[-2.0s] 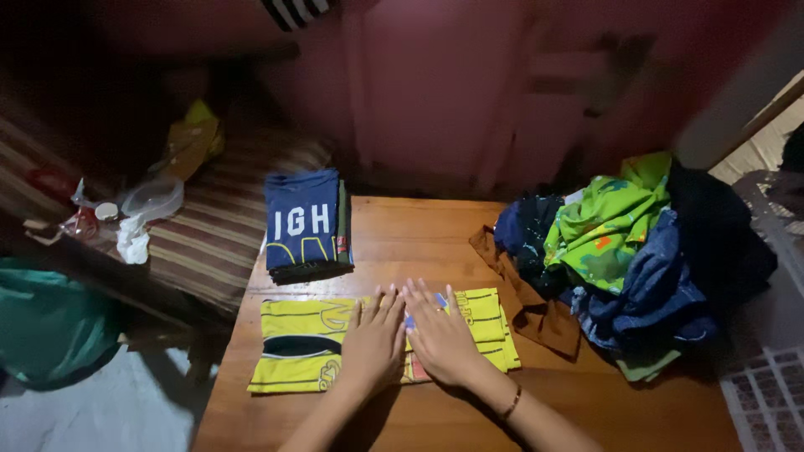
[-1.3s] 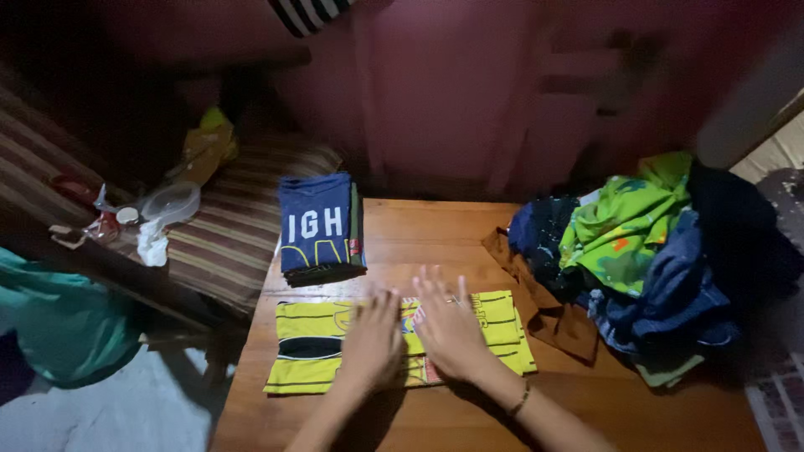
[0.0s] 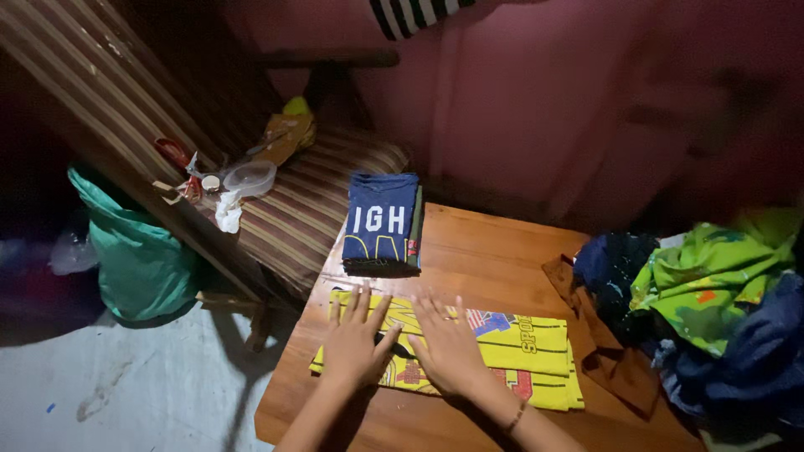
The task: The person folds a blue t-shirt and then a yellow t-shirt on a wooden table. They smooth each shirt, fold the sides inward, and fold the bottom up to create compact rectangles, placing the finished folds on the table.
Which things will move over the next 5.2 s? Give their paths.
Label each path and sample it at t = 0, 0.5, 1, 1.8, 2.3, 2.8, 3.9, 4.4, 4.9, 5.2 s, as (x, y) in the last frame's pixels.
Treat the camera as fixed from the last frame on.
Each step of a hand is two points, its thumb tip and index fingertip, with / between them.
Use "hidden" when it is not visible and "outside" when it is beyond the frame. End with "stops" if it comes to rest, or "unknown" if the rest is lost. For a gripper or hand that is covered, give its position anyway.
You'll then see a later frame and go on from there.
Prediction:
yellow basketball-print t-shirt: (446, 349) (446, 349) (446, 349) (446, 349) (446, 349) (448, 355) (436, 348) (414, 338) (376, 345) (374, 345)
left hand: (395, 328)/(385, 293) (367, 317)/(343, 289) (405, 326)/(392, 295) (472, 333)/(462, 299) (450, 339)/(449, 303) (518, 348)/(506, 344) (514, 327)/(506, 327) (417, 299)/(428, 290) (352, 311)/(340, 311) (339, 312)/(334, 321)
right hand: (412, 339)/(418, 298) (446, 333)/(462, 295) (427, 345)/(434, 302) (473, 338)/(475, 299) (524, 348)/(535, 309) (545, 349)/(564, 337) (534, 331)/(526, 309) (465, 317)/(457, 285) (393, 343)/(388, 312) (387, 347)/(383, 312)

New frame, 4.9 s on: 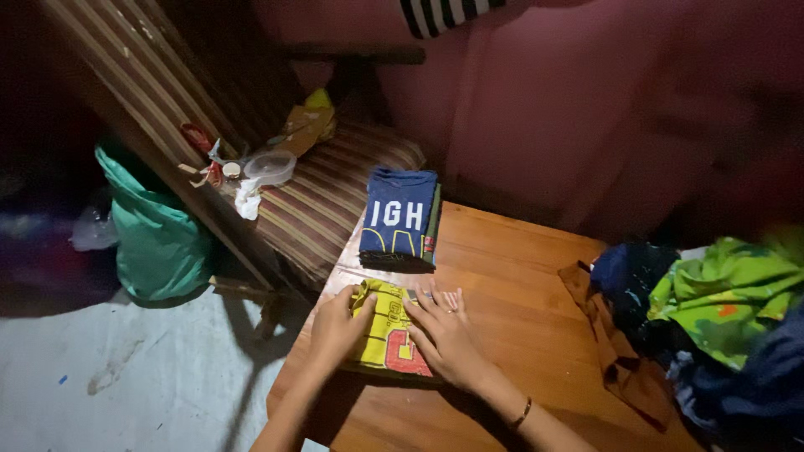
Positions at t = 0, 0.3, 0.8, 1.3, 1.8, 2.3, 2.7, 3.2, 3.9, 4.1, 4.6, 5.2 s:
yellow basketball-print t-shirt: (396, 330) (394, 331) (394, 332) (419, 337) (433, 337) (444, 340) (444, 340) (448, 340) (445, 345) (444, 345) (447, 340) (463, 349)
left hand: (372, 296)/(359, 295) (359, 296)/(353, 304) (353, 293)/(347, 300) (395, 294)/(382, 295) (409, 297)/(405, 284) (447, 330)/(441, 294) (426, 319)/(418, 280) (446, 327)/(445, 292) (414, 376)/(424, 323) (387, 390)/(405, 353) (385, 358)/(389, 348) (417, 291)/(415, 292)
right hand: (412, 329)/(409, 299) (405, 333)/(404, 299) (400, 336)/(398, 301) (428, 341)/(427, 305) (442, 340)/(449, 296) (450, 332)/(460, 296) (479, 340)/(497, 295) (450, 329)/(459, 293) (499, 353)/(491, 319) (509, 383)/(497, 357) (512, 390)/(499, 368) (531, 334)/(532, 314)

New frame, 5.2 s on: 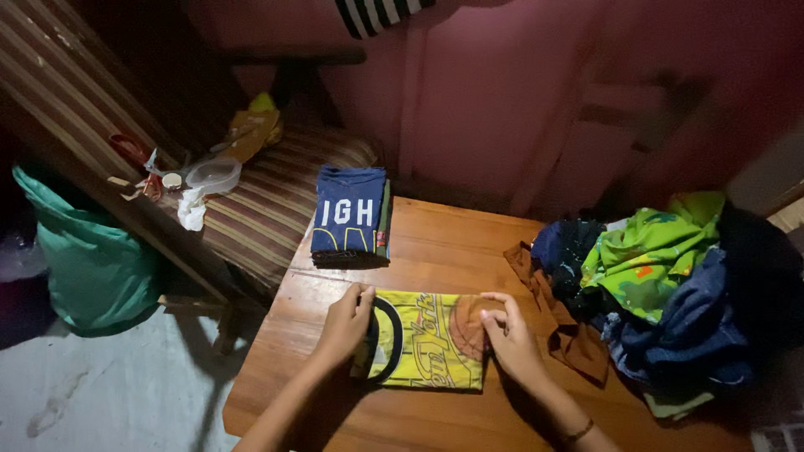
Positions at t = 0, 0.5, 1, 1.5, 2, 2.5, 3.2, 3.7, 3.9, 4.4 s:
left hand: (371, 289)/(369, 290) (380, 288)/(375, 294) (379, 288)/(374, 291) (379, 288)/(373, 289) (419, 318)/(417, 302) (421, 325)/(419, 295) (422, 332)/(418, 299) (419, 315)/(411, 268) (400, 304)/(374, 286) (392, 328)/(373, 329)
right hand: (482, 315)/(481, 297) (462, 292)/(469, 295) (460, 295)/(470, 299) (467, 294)/(479, 296) (451, 312)/(450, 293) (427, 329)/(438, 293) (433, 336)/(439, 293) (453, 351)/(465, 345) (460, 341)/(471, 347) (447, 330)/(467, 326)

